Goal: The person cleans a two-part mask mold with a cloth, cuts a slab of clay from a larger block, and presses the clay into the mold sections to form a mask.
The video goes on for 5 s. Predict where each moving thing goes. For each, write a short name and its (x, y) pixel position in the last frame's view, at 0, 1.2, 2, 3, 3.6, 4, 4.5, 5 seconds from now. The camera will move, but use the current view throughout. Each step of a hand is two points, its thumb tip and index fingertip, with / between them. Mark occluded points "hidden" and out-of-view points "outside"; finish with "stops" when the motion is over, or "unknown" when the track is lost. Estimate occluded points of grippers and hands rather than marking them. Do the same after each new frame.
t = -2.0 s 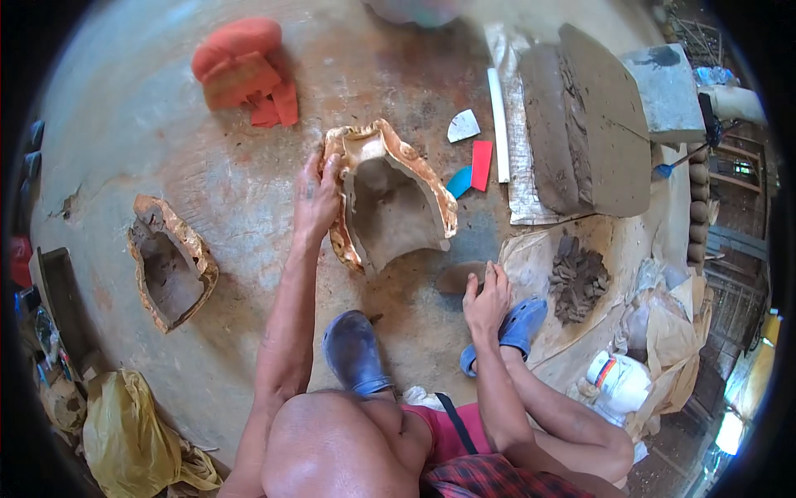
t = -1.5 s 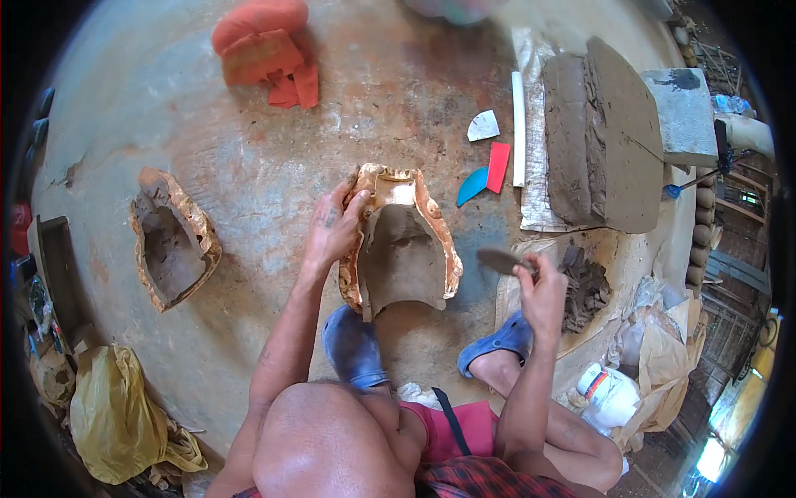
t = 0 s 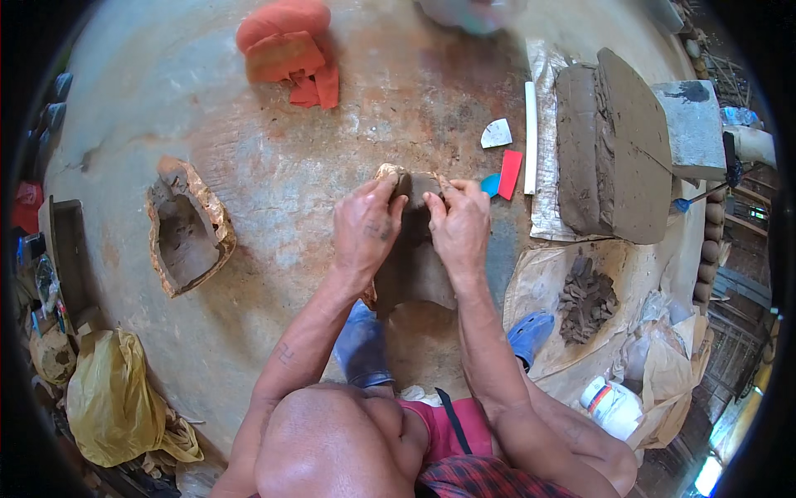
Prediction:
clay-lined plaster mold half: (410, 243) (409, 242) (424, 240) (425, 241) (426, 236) (421, 240) stops
left hand: (402, 200)/(396, 177) (374, 225)/(377, 232) (376, 224)/(384, 222) (375, 225)/(383, 221) (375, 220)/(382, 217) (379, 220)/(382, 209) (382, 219)/(387, 219) (384, 219)/(387, 221)
right hand: (434, 196)/(444, 187) (474, 168)/(493, 104) (452, 158)/(467, 102) (410, 186)/(428, 176) (419, 183)/(426, 173) (424, 189)/(420, 175) (429, 213)/(427, 173) (433, 218)/(431, 176)

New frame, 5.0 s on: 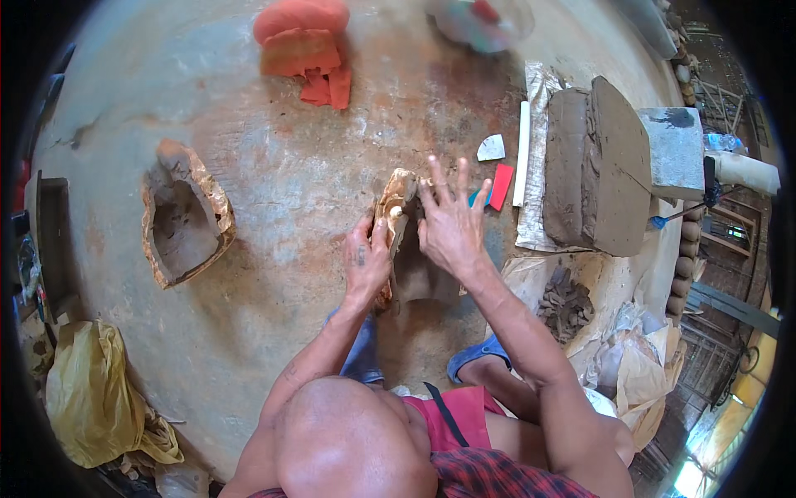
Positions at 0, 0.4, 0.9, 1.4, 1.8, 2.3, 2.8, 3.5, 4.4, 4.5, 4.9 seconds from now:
clay-lined plaster mold half: (413, 242) (424, 238) (414, 235) (425, 237) (431, 237) (441, 247) (438, 249) (429, 243) (450, 255) stops
red plastic scraper: (500, 187) (500, 187) (500, 187) (500, 183) (498, 178) (449, 180) (443, 201) (437, 183) (432, 188) (490, 173) (491, 196)
clay coil: hidden hidden hidden hidden hidden hidden (439, 191) (396, 186) (381, 174) (363, 160) (426, 194)
left hand: (380, 220)/(381, 222) (377, 219)/(377, 229) (378, 226)/(380, 227) (374, 218)/(376, 214) (391, 207)/(369, 180) (435, 221)/(419, 145) (435, 207)/(430, 154) (407, 208)/(385, 164) (394, 190)/(382, 163) (379, 173)/(363, 141) (428, 168)/(442, 166)
right hand: (426, 222)/(428, 182) (434, 187)/(444, 143) (446, 161)/(456, 118) (501, 174)/(511, 164) (498, 188)/(505, 187) (460, 189)/(452, 176) (462, 192)/(454, 184) (451, 189)/(449, 176) (452, 196)/(452, 181) (486, 183)/(491, 172) (495, 151)/(477, 109)

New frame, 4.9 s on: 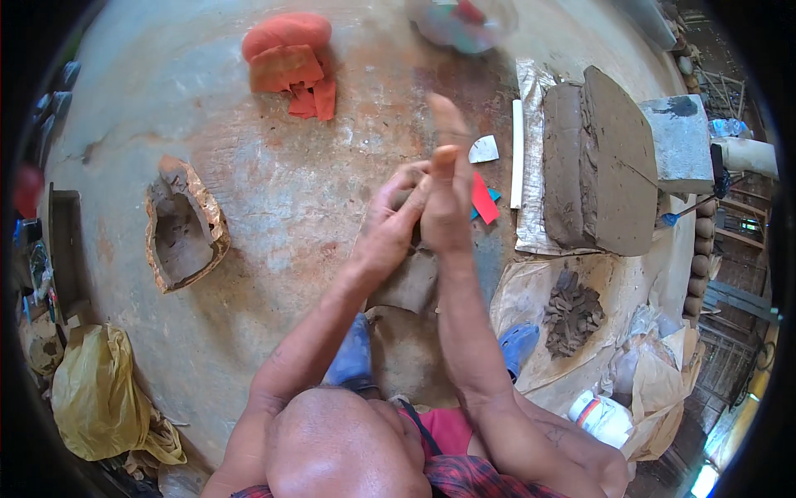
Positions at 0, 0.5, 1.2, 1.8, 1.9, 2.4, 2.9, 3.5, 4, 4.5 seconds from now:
clay coil: (404, 197) (400, 214) (390, 253) (311, 256) (361, 222) (350, 225) (337, 223) (351, 218) (412, 164) (380, 187)
left hand: (405, 171)/(424, 169) (294, 181)/(345, 90) (233, 272)/(355, 128) (242, 208)/(330, 139) (259, 225)/(370, 154) (262, 231)/(372, 145) (275, 195)/(318, 146) (279, 198)/(364, 143) (337, 186)/(324, 160) (405, 242)/(372, 199)
right hand: (464, 145)/(453, 107) (390, 277)/(416, 103) (409, 234)/(404, 106) (307, 294)/(361, 149) (335, 235)/(367, 135) (331, 224)/(396, 133) (560, 271)/(537, 146) (373, 174)/(446, 115) (412, 157)/(419, 135) (372, 189)/(379, 173)

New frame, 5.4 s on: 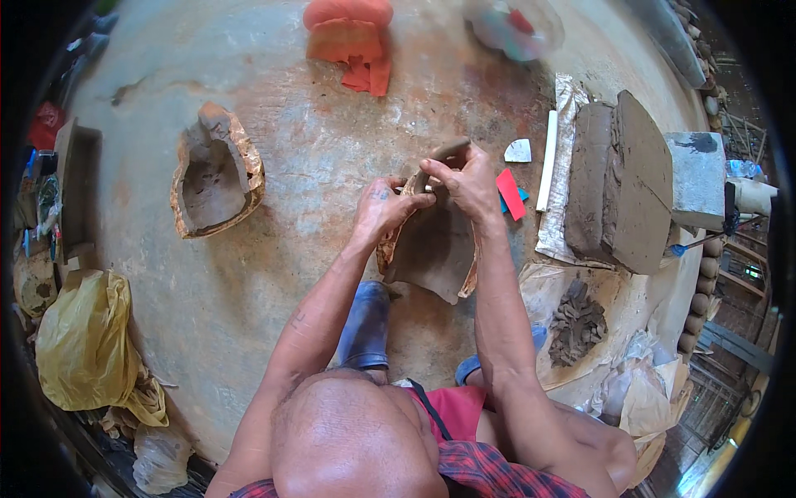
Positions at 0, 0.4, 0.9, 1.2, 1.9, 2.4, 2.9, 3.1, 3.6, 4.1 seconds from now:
clay-lined plaster mold half: (429, 239) (430, 234) (433, 234) (432, 234) (435, 235) (430, 230) (444, 225) (449, 223) (446, 221) (434, 220)
clay coil: (433, 166) (446, 168) (438, 188) (440, 187) (435, 195) (442, 193) (435, 189) (435, 189) (435, 189) hidden
left hand: (429, 201)/(408, 193) (428, 196)/(421, 196) (427, 184)/(424, 193) (433, 178)/(423, 190) (440, 182)/(423, 193) (442, 189)/(416, 188) (439, 187)/(416, 188) (429, 176)/(416, 195) (426, 174)/(414, 192) (432, 187)/(413, 181)
right hand: (423, 165)/(433, 155) (444, 166)/(458, 157) (452, 188)/(457, 177) (450, 193)/(455, 186) (442, 191)/(448, 179) (573, 257)/(579, 256) (495, 241)/(521, 218) (423, 238)/(453, 198) (432, 250)/(461, 203) (450, 234)/(470, 192)

